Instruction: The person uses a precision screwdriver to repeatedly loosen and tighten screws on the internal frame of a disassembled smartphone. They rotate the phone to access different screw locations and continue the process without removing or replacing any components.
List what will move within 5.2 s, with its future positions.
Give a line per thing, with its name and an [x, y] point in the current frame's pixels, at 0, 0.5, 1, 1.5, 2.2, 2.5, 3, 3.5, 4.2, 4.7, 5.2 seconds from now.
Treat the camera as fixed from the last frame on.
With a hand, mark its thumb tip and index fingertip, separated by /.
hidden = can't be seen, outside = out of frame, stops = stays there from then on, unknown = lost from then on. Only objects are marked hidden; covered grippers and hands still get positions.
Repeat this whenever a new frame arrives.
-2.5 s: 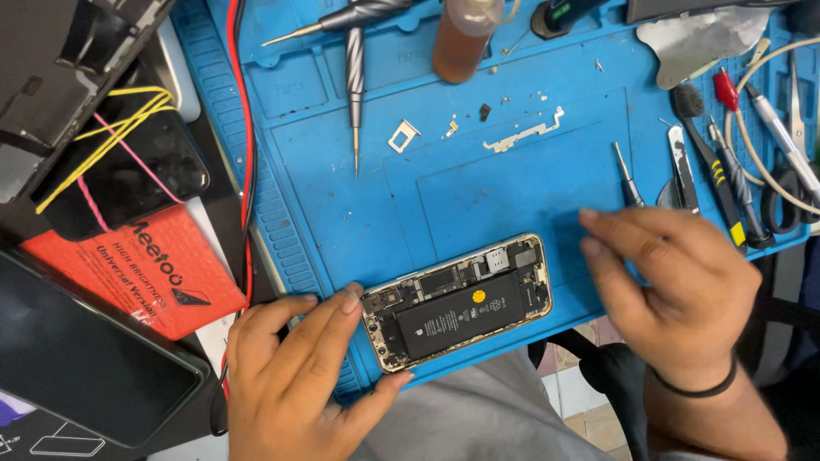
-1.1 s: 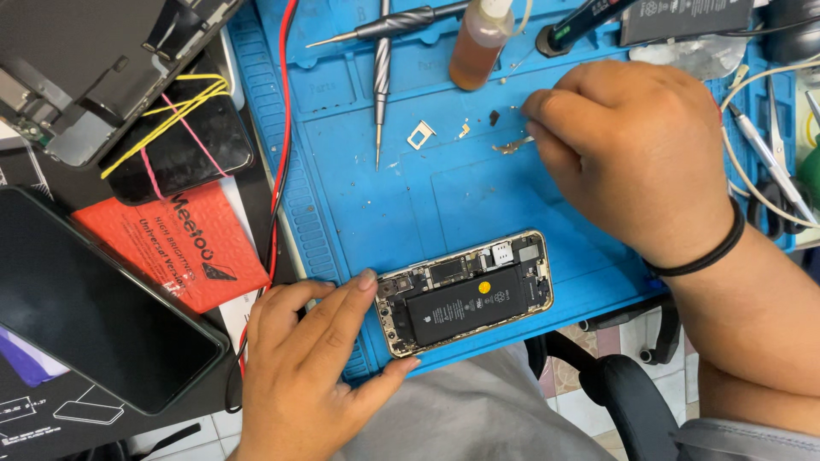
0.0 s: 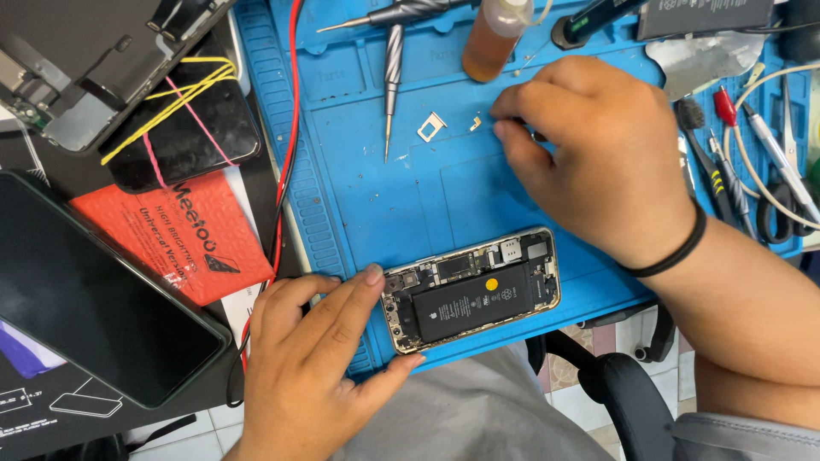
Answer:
tiny metal bracket: [475, 123] [470, 127] [461, 125] hidden hidden hidden hidden hidden hidden [548, 266] [551, 272]
right hand: [499, 127]/[506, 117] [484, 129]/[481, 115] [481, 138]/[478, 118] [462, 130]/[444, 113] [581, 266]/[575, 229] [563, 278]/[557, 250] [554, 270]/[545, 254] [557, 292]/[556, 275] [538, 319]/[541, 278] [547, 320]/[555, 277] [651, 265]/[681, 242]

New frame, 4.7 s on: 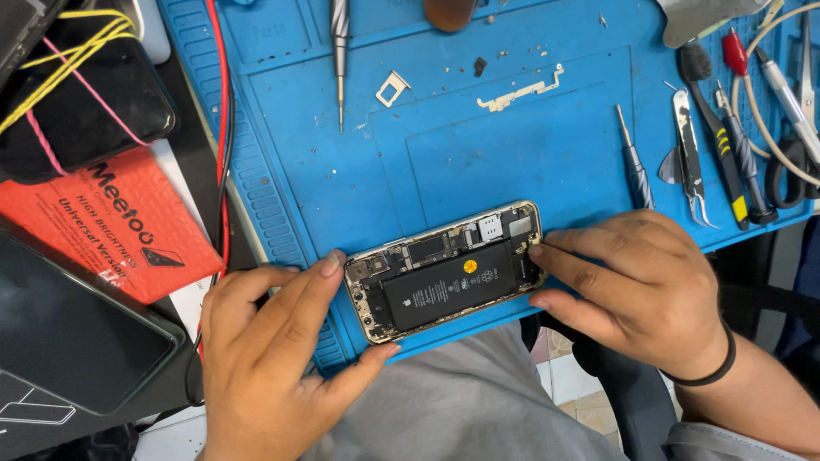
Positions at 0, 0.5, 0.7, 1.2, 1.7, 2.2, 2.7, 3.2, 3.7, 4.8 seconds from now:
gray precision screwdriver with black cap: [741, 141] [741, 141] [741, 141] [741, 141] [732, 144] [740, 136] [680, 169] [573, 110] [618, 202] [571, 315]
left hand: [384, 343]/[338, 259] [385, 344]/[331, 258] [385, 346]/[332, 257] [380, 341]/[324, 261] [381, 346]/[329, 259] [381, 347]/[331, 256] [393, 364]/[332, 267] [393, 370]/[327, 270] [370, 379]/[257, 381] [456, 397]/[369, 369]
right hand: [532, 299]/[541, 252] [647, 234]/[682, 208] [642, 228]/[673, 200] [795, 206]/[812, 193] [776, 193]/[791, 176] [740, 179]/[757, 141] [704, 218]/[718, 181] [620, 132]/[620, 92] [661, 225]/[666, 187] [629, 327]/[611, 295]

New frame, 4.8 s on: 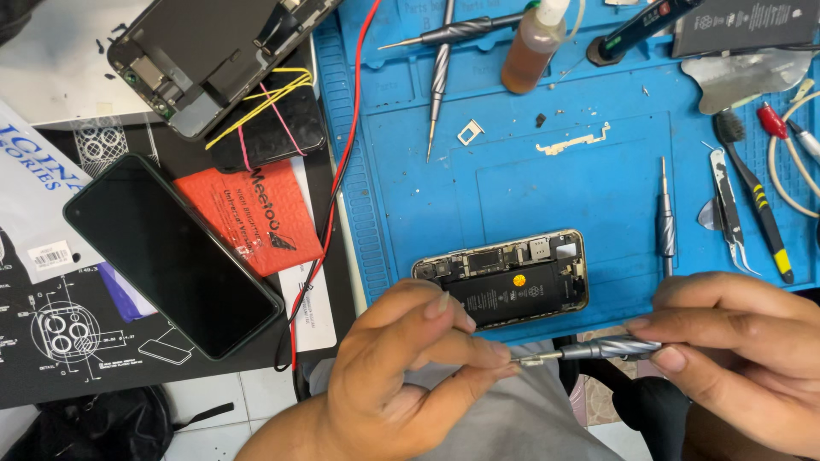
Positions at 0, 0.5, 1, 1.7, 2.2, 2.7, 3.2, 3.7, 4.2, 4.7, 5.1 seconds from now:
gray precision screwdriver with black cap: [611, 348] [700, 353] [674, 297] [638, 288] [616, 286] [604, 279] [595, 275] [613, 282] [658, 266] [586, 145] [616, 158]
left hand: [502, 367]/[452, 293] [537, 390]/[520, 275] [561, 392]/[573, 286] [555, 390]/[561, 288] [556, 390]/[565, 287] [562, 402]/[569, 299] [563, 409]/[569, 308] [561, 424]/[571, 320] [525, 395]/[502, 318] [407, 295]/[368, 271] [424, 284]/[363, 218]
right hand: [663, 351]/[645, 319] [753, 361]/[741, 327] [726, 336]/[713, 296] [671, 316]/[662, 287] [640, 326]/[662, 302] [629, 326]/[640, 287] [645, 324]/[641, 286] [627, 320]/[649, 293] [673, 300]/[678, 252] [595, 157]/[615, 134] [620, 169]/[641, 144]

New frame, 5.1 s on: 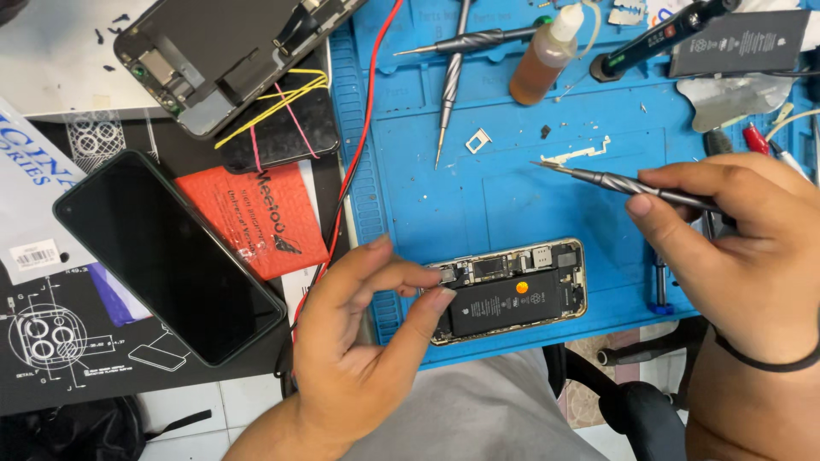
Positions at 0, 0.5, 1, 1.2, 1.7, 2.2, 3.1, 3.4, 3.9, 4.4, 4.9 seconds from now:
gray precision screwdriver with black cap: [621, 184] [626, 210] [607, 310] [606, 315] [589, 345] [653, 335] [616, 328] [617, 333] [612, 327] [610, 335] [620, 335]
left hand: [439, 304]/[385, 240] [456, 302]/[393, 233] [494, 368]/[405, 203] [495, 363]/[409, 206] [499, 362]/[481, 291] [552, 408]/[559, 319] [540, 405]/[547, 311] [541, 408]/[544, 312] [540, 404]/[541, 312] [533, 389]/[545, 312] [531, 384]/[550, 312]
right hand: [626, 195]/[648, 173] [641, 228]/[660, 206] [634, 322]/[640, 293] [630, 332]/[638, 303] [618, 356]/[621, 326] [688, 370]/[694, 339] [625, 360]/[663, 339] [636, 372]/[652, 344] [636, 370]/[649, 340] [655, 382]/[651, 345] [633, 369]/[644, 335]

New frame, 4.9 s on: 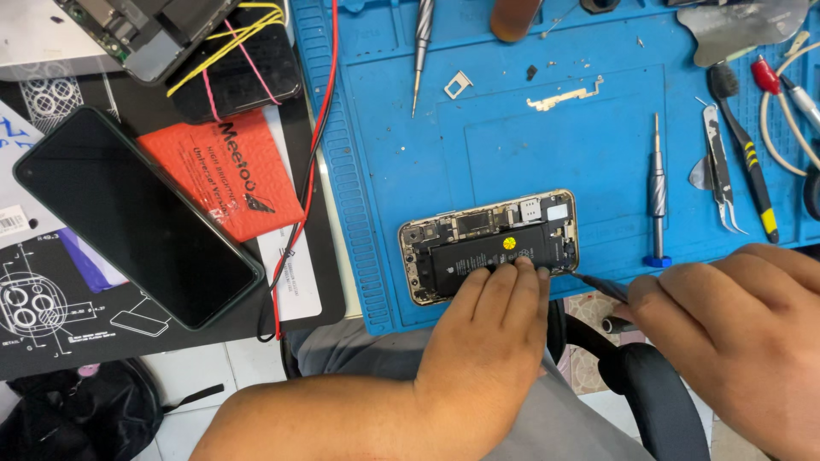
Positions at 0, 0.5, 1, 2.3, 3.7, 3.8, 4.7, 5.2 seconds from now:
gray precision screwdriver with black cap: [615, 292] [677, 161] [624, 90] [619, 265] [648, 292] [639, 289] [600, 280] [622, 295]
left hand: [519, 344]/[540, 268] [540, 407]/[552, 295] [493, 286]/[501, 245] [516, 312]/[420, 170] [533, 397]/[548, 322] stops
right hand: [628, 327]/[640, 291] [703, 203]/[739, 171] [633, 112]/[669, 83] [654, 267]/[648, 252] [663, 325]/[672, 292] [658, 322]/[670, 290] [658, 338]/[633, 278] [623, 335]/[657, 308]

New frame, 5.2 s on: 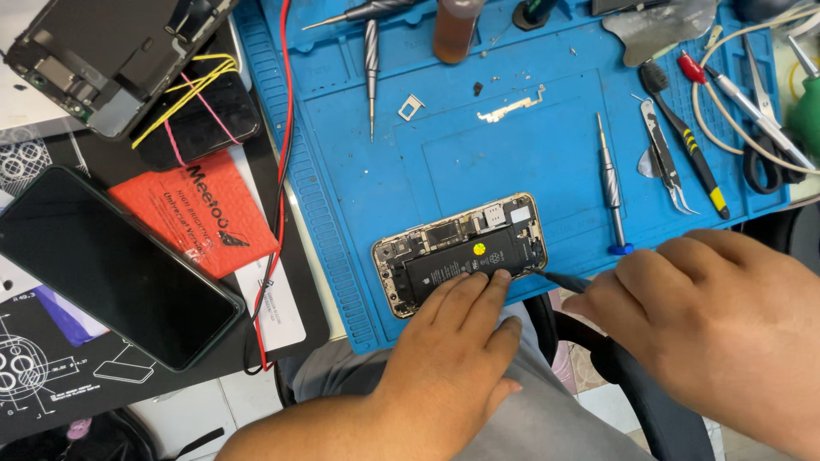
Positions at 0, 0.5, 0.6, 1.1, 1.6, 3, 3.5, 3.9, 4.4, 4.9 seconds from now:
opened smartphone with exposed battery: [460, 255] [460, 255] [460, 255] [460, 255] [460, 255] [460, 255] [466, 256] [471, 269] [464, 286] [455, 268]
gray precision screwdriver with black cap: [575, 284] [571, 287] [559, 283] [626, 274] [536, 184] [571, 155] [651, 161] [581, 153] [497, 133] [379, 146]
left hand: [514, 397]/[514, 323] [514, 402]/[514, 328] [514, 402]/[514, 328] [515, 408]/[517, 332] [419, 337]/[370, 283] [415, 302]/[304, 205] [418, 329]/[382, 227] [449, 339]/[379, 242] [452, 357]/[357, 265] [414, 348]/[358, 250]
right hand: [581, 321]/[607, 291] [583, 323]/[607, 294] [625, 338]/[583, 291] [643, 305]/[643, 258] [555, 199]/[570, 165] [599, 178]/[621, 141] [666, 184]/[688, 163] [618, 175]/[624, 136] [524, 141]/[526, 111] [403, 149]/[399, 130]

